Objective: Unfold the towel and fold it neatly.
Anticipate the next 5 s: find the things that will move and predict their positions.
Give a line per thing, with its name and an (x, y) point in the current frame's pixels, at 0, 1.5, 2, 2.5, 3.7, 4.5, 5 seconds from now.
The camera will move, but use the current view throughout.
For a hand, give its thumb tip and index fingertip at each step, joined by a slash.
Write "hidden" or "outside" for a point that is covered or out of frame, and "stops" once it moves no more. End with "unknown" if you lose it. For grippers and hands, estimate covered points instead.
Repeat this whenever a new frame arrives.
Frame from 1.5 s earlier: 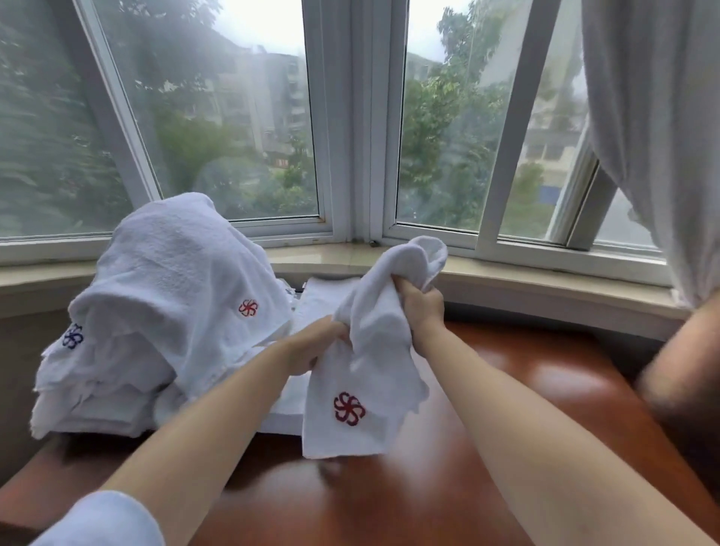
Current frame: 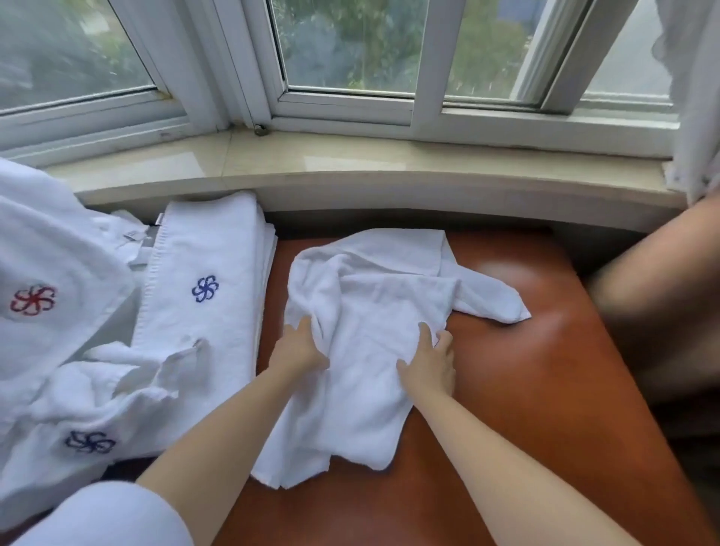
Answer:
white towel with red flower: (366, 338) (397, 432) (397, 407) (397, 373) (391, 368) (389, 372) (393, 406)
left hand: (327, 364)/(306, 317) (318, 487)/(303, 422) (357, 336)/(370, 314) (375, 304)/(352, 268) (320, 274)/(319, 264) (338, 327)/(324, 297) (311, 442)/(282, 416)
right hand: (402, 357)/(422, 324) (465, 428)/(460, 393) (432, 332)/(436, 311) (436, 292)/(443, 292) (450, 299)/(452, 280) (435, 316)/(439, 302) (434, 429)/(439, 392)

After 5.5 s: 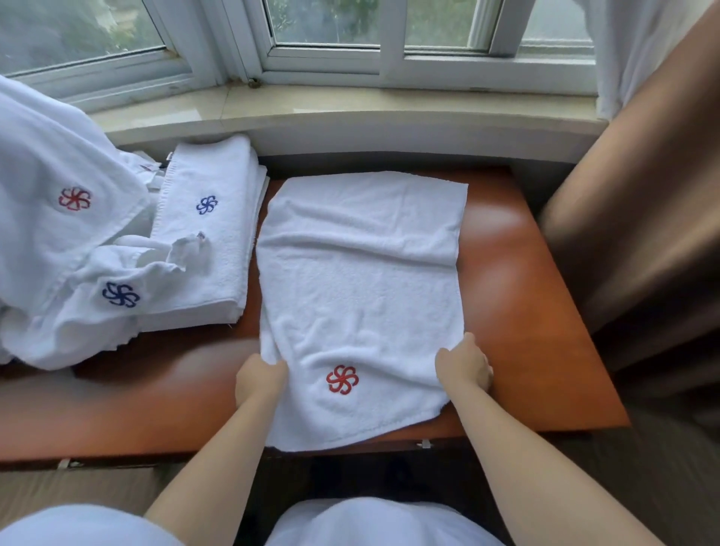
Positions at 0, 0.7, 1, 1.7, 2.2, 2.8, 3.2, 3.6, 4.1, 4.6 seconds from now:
white towel with red flower: (360, 298) (347, 309) (351, 327) (390, 353) (374, 322) (376, 308) (377, 311) (382, 328) (394, 387) (372, 307)
left hand: (276, 361)/(272, 369) (292, 364)/(282, 362) (272, 408)/(266, 407) (301, 446)/(302, 435) (268, 379)/(277, 373) (293, 306)/(287, 303) (292, 295)/(282, 291) (258, 274)/(255, 270) (195, 269)/(133, 252) (205, 188)/(141, 165)
right hand: (453, 352)/(463, 343) (416, 400)/(443, 362) (465, 390)/(469, 380) (484, 439)/(484, 405) (439, 367)/(440, 348) (463, 297)/(482, 280) (467, 294)/(472, 296) (507, 252)/(517, 237) (589, 246)/(616, 229) (561, 174)/(576, 154)

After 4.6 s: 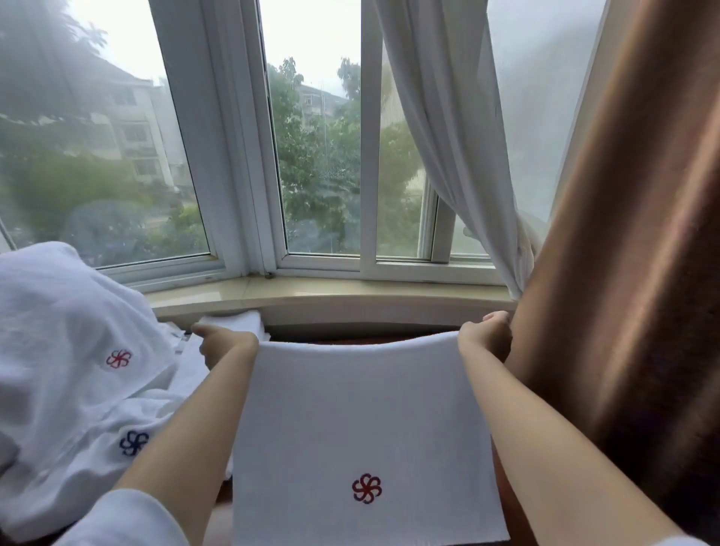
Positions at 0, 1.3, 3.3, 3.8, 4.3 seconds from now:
white towel with red flower: (362, 439) (377, 451) hidden (350, 397) (352, 403)
left hand: (242, 345)/(200, 330) (261, 463)/(264, 461) unknown
right hand: (480, 333)/(486, 321) (491, 482)/(508, 479) unknown

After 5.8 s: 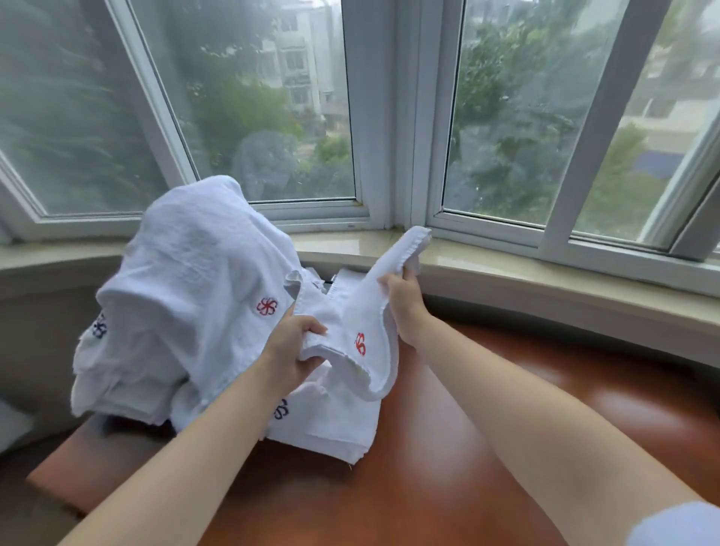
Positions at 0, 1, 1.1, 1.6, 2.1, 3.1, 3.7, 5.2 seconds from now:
white towel with red flower: (360, 326) (313, 319) (307, 324) (305, 339) (306, 334) (307, 350) (312, 345) (312, 345)
white towel with blue flower: (304, 411) (304, 411) (304, 411) (241, 425) (247, 434) (208, 457) stops
left hand: (323, 337)/(324, 316) (304, 351)/(301, 349) (294, 376)/(309, 355) (230, 406)/(233, 411) (268, 389)/(277, 371) (295, 377)/(291, 374) (301, 370)/(319, 347) (208, 364)/(179, 359)
right hand: (380, 280)/(392, 256) (339, 353)/(358, 349) (338, 364)/(342, 360) (355, 374)/(350, 371) (351, 381)/(347, 373) (359, 406)/(364, 405) (359, 383)/(369, 350) (262, 394)/(249, 392)

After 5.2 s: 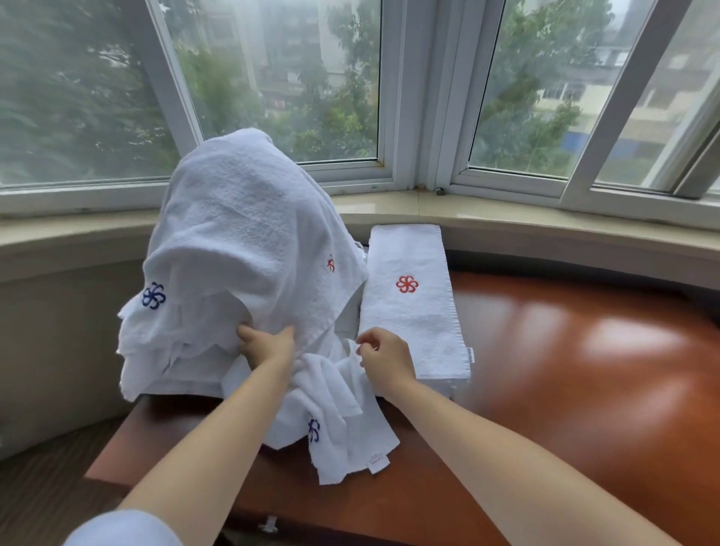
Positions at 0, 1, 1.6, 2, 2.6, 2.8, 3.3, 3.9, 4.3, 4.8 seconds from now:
white towel with red flower: (257, 236) (257, 220) (268, 223) (296, 241) (306, 306) (308, 296) (322, 301) (358, 318) (393, 308) (545, 305)
left hand: (290, 326)/(251, 325) (227, 277)/(218, 240) (300, 223)/(305, 200) (260, 269)/(261, 203) (300, 283)/(308, 283) (271, 285)/(275, 251) (277, 322)/(307, 287) (316, 321)/(318, 316) (376, 252)/(372, 244) (537, 265)/(537, 254)
right hand: (366, 345)/(353, 345) (344, 258)/(355, 251) (282, 264)/(301, 227) unknown

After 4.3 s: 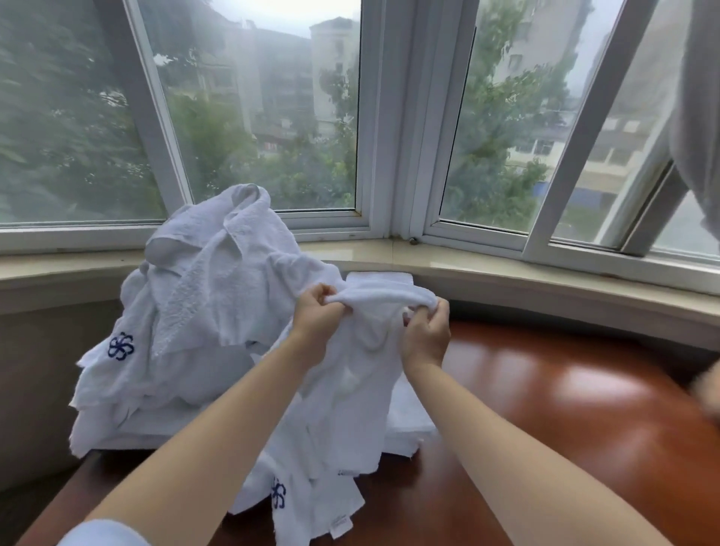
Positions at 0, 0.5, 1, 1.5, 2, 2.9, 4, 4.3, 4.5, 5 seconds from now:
white towel with red flower: (360, 360) (509, 360) (583, 275) (542, 417) (556, 483) (541, 444) (532, 416) (525, 429) (529, 433) (517, 444)
left hand: (344, 307)/(339, 300) (493, 323)/(491, 313) (573, 284)/(572, 272) (535, 464)/(518, 438) (538, 451)/(533, 456) (486, 391)/(495, 394) (503, 342)/(494, 337) (487, 366)/(477, 327) (487, 399)/(481, 369) (472, 457)/(471, 461)
right hand: (425, 306)/(417, 306) (572, 302)/(567, 299) (610, 260)/(605, 263) (613, 466)/(603, 480) (609, 500)/(617, 475) (582, 374)/(583, 377) (595, 362)/(588, 367) (598, 399)/(598, 398) (592, 416)/(605, 404) (542, 494)/(540, 456)

